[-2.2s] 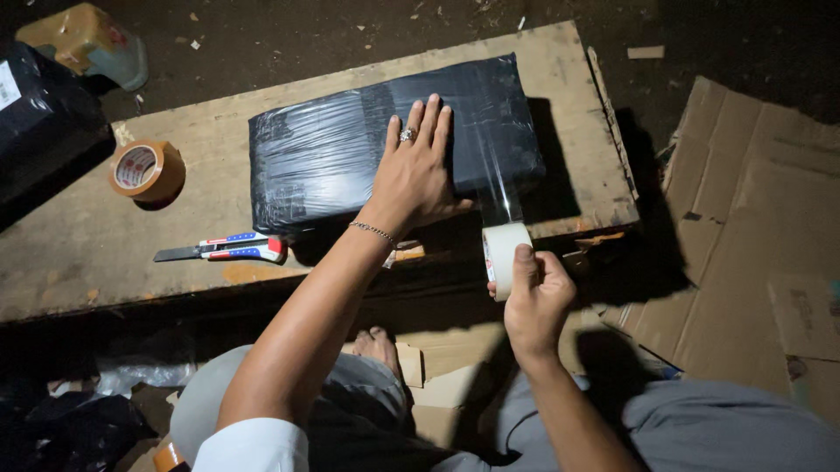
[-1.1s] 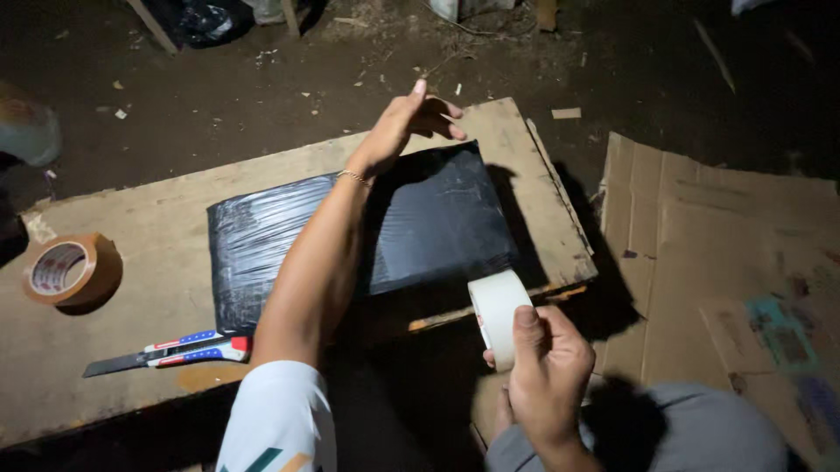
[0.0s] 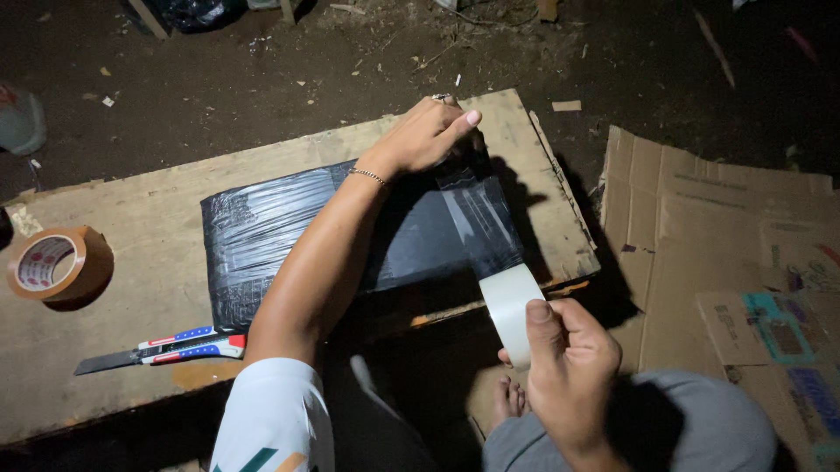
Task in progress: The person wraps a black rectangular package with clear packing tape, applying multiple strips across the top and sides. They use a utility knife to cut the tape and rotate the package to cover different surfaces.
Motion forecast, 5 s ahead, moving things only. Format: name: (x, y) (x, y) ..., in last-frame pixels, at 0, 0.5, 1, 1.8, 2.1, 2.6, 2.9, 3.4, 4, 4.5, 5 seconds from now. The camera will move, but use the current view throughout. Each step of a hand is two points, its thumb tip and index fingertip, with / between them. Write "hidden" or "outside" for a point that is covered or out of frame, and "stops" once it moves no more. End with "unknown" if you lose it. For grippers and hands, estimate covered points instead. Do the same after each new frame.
black plastic-wrapped rectangular package: (357, 236) (357, 236) (357, 236) (357, 236) (357, 236) (357, 236) (357, 236) (357, 236) (357, 236) (370, 226) (370, 223)
roll of clear packing tape: (516, 315) (506, 339) (499, 347) (494, 349) (492, 347) (491, 343) (483, 427) (469, 339) (475, 338) (493, 340) (519, 336)
left hand: (479, 114)/(454, 137) (481, 126)/(473, 144) (484, 129)/(473, 146) (487, 130)/(476, 145) (486, 132)/(472, 147) (471, 86)/(471, 70) (491, 399)/(524, 311) (501, 193)/(444, 126) (454, 125)/(438, 95) (424, 293)/(421, 199) (397, 220)/(406, 168)
right hand: (535, 303)/(519, 321) (525, 336)/(508, 348) (518, 346)/(503, 361) (509, 348)/(494, 359) (505, 348)/(492, 359) (504, 343)/(490, 354) (501, 345)/(485, 338) (483, 338)/(465, 350) (491, 332)/(474, 342) (523, 330)/(504, 343) (550, 324)/(526, 334)

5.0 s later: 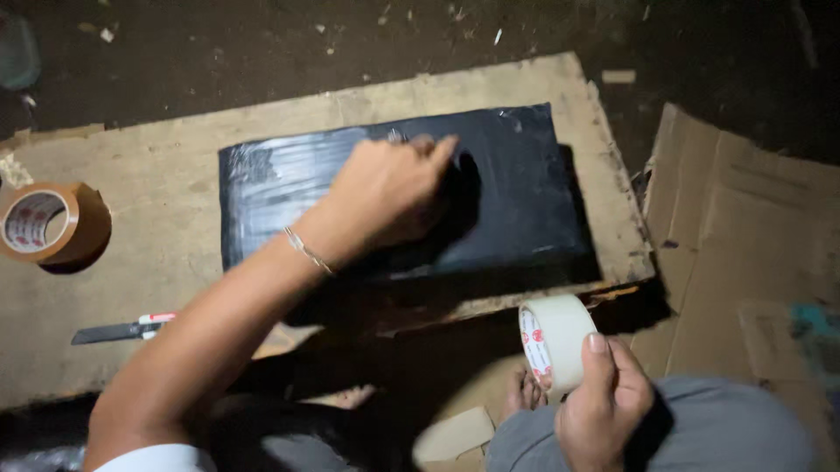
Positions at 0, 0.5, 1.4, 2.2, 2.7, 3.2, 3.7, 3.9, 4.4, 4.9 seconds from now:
black plastic-wrapped rectangular package: (400, 201) (402, 222) (418, 270) (378, 161) (376, 148) (374, 125) (359, 88) (364, 90) (370, 159) (372, 226)
roll of clear packing tape: (558, 341) (535, 363) (546, 367) (557, 120) (550, 191) (520, 191) (496, 55) (484, 31) (483, 86) (489, 147)
left hand: (430, 199)/(445, 137) (407, 151)/(346, 171) (460, 317)/(499, 291) (456, 199)/(456, 42) (471, 185)/(461, 33) (457, 181)/(482, 6) (455, 32)/(404, 6) outside/(406, 7) (436, 57)/(419, 71) (482, 240)/(437, 150)
right hand: (596, 333)/(565, 339) (566, 364)/(545, 379) (576, 366)/(557, 377) (588, 77)/(551, 93) (571, 153)/(536, 176) (537, 163)/(513, 183) (508, 15)/(495, 44) outside/(486, 21) (500, 57)/(495, 89) (503, 124)/(495, 156)

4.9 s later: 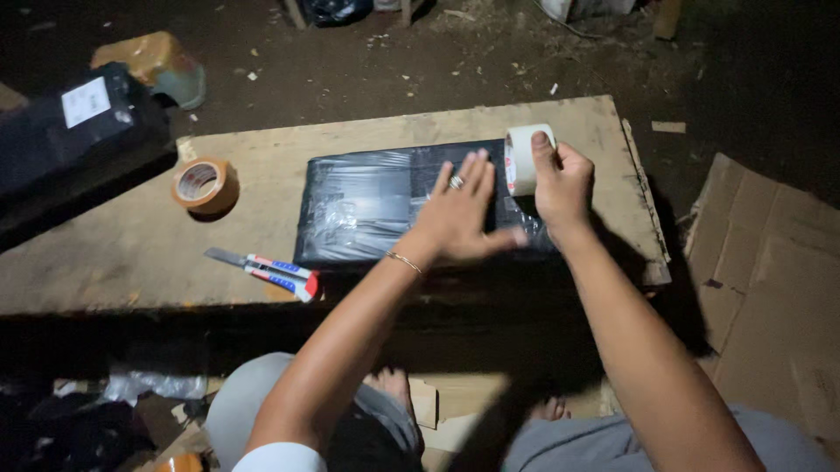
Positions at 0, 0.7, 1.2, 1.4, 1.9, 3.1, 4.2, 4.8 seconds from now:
roll of clear packing tape: (529, 160) (541, 172) (532, 254) (536, 299) (545, 382) (526, 381) (541, 391) (545, 403)
left hand: (517, 236)/(486, 160) (503, 236)/(503, 167) (494, 249)/(495, 170) (495, 262)/(497, 172) (498, 261)/(493, 173) (565, 234)/(523, 154) (438, 196)/(451, 176) (460, 236)/(492, 204)
right hand: (541, 141)/(535, 169) (556, 127)/(553, 154) (542, 222)/(527, 233) (547, 276)/(521, 289) (564, 363)/(540, 379) (536, 378)/(520, 388) (565, 386)/(545, 396) (573, 401)/(546, 407)

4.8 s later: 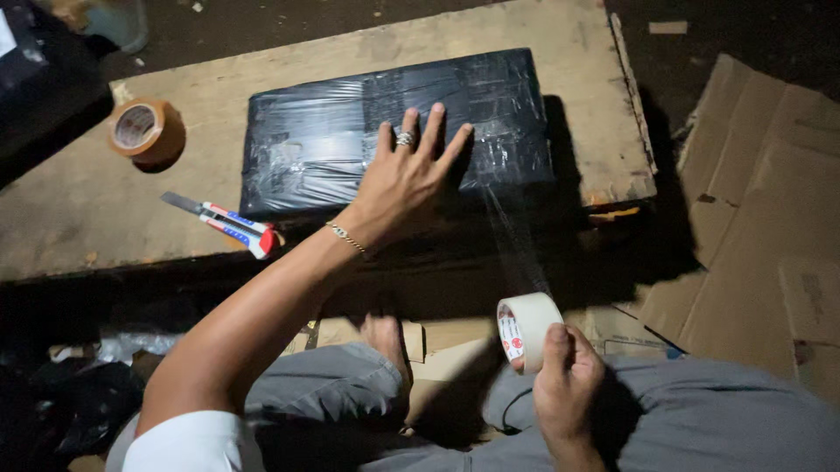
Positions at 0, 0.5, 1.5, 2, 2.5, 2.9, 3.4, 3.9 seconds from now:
black plastic-wrapped rectangular package: (396, 142) (406, 143) (503, 107) (494, 113) (484, 118) (445, 145) stops
roll of clear packing tape: (530, 332) (536, 339) (598, 310) (601, 317) (599, 329) (593, 338) (590, 333) (600, 323)
left hand: (433, 163)/(465, 121) (300, 192)/(212, 179) (352, 123)/(321, 138) unknown
right hand: (559, 327)/(532, 336) (571, 335)/(548, 346) (639, 309)/(607, 315) (637, 314)/(608, 313) (634, 332)/(602, 338) (630, 335)/(596, 340) (627, 328)/(591, 336) (635, 312)/(598, 320)

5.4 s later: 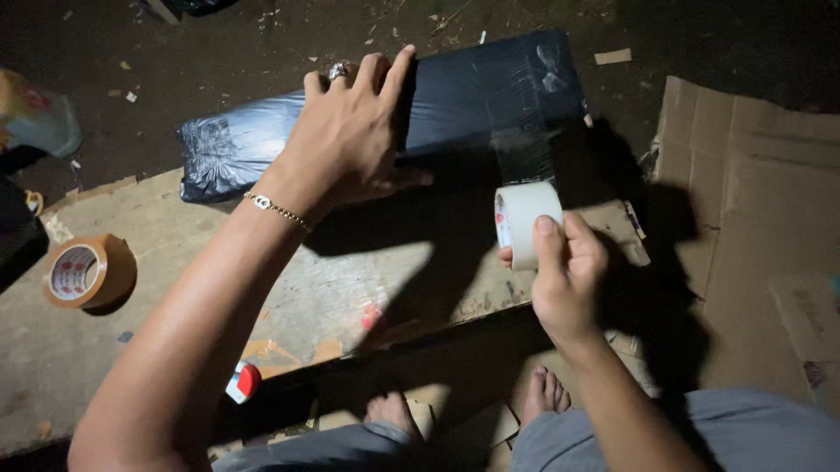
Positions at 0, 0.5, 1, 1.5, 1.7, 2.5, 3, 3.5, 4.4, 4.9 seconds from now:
black plastic-wrapped rectangular package: (383, 128) (387, 140) (391, 237) (392, 204) (395, 211) stops
roll of clear packing tape: (529, 224) (526, 227) (541, 247) (508, 148) (507, 148) (618, 145) (656, 423) (570, 429) (569, 445) outside
left hand: (422, 185)/(399, 45) (412, 202)/(414, 60) (418, 230)/(431, 130) (456, 198)/(418, 120) (471, 276)/(448, 192) (486, 261)/(452, 158) (479, 253)/(451, 152) (478, 251)/(450, 151) (519, 92)/(546, 105) (551, 109)/(554, 130)
right hand: (545, 220)/(524, 228) (538, 232)/(523, 235) (552, 226)/(530, 235) (516, 120)/(504, 136) (504, 147)/(489, 145) (645, 107)/(609, 105) (695, 426)/(640, 407) (595, 444)/(562, 429) outside/(583, 438) outside

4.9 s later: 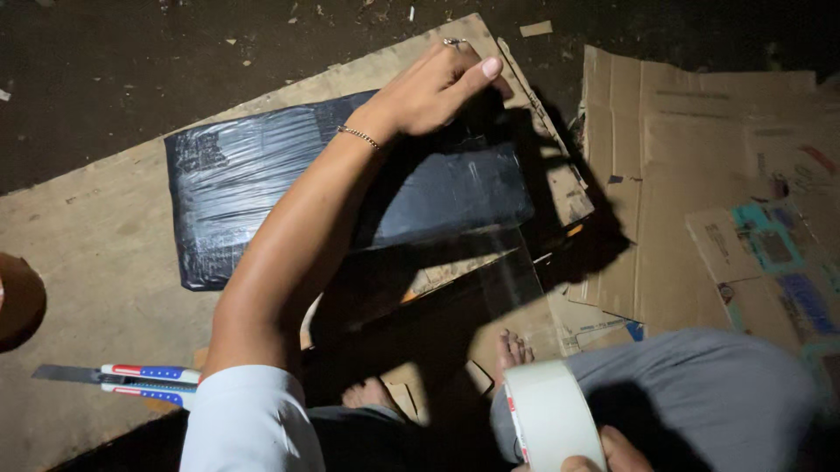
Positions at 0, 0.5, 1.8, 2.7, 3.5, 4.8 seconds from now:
black plastic-wrapped rectangular package: (346, 184) (346, 184) (346, 184) (334, 174) (341, 196) (357, 212)
roll of clear packing tape: (553, 417) (517, 424) (493, 386) (501, 372) (499, 397) (533, 404)
right hand: (590, 450)/(565, 418) (527, 452)/(514, 412) (504, 398)/(489, 383) (521, 380)/(508, 359) (517, 407)/(498, 405) (557, 412)/(544, 409)

